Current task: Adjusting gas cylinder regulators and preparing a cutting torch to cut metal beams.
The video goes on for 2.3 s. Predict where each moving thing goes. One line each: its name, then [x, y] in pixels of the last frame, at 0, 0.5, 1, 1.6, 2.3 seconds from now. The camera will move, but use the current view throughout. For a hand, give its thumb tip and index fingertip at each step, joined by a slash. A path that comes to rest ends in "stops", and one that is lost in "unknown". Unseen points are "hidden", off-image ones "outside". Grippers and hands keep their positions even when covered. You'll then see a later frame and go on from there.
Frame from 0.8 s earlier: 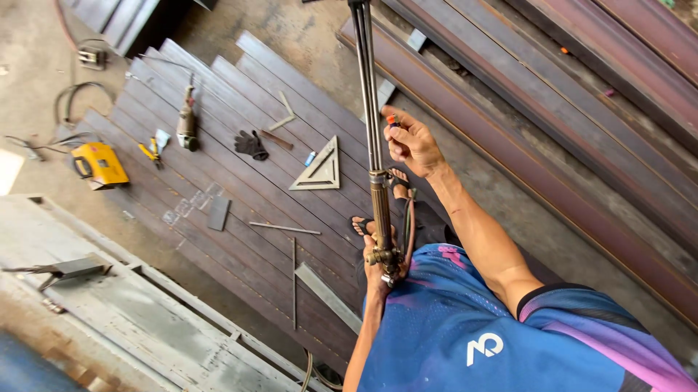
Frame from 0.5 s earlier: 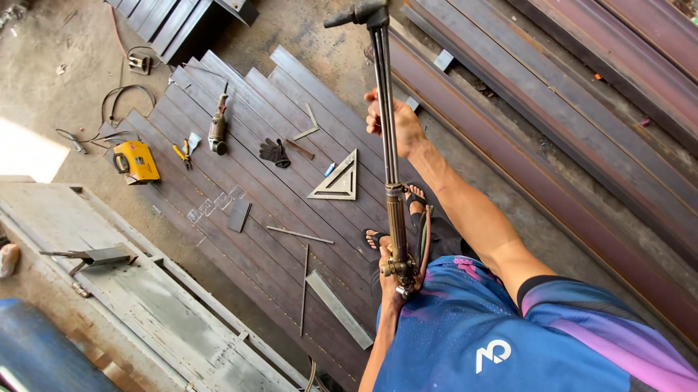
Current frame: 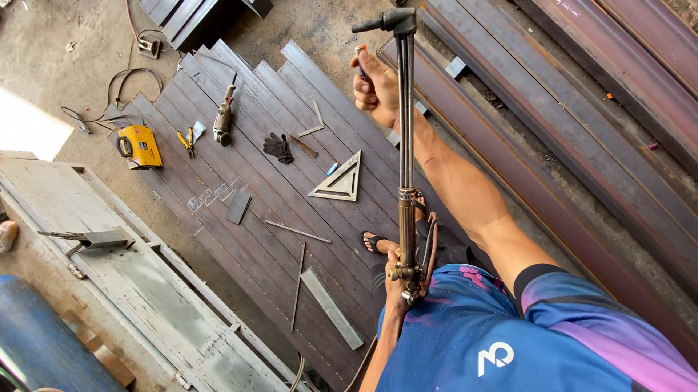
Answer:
right hand: [364, 54]/[354, 68] [354, 45]/[355, 74] [350, 49]/[350, 77] [365, 51]/[364, 87] [361, 48]/[361, 79]

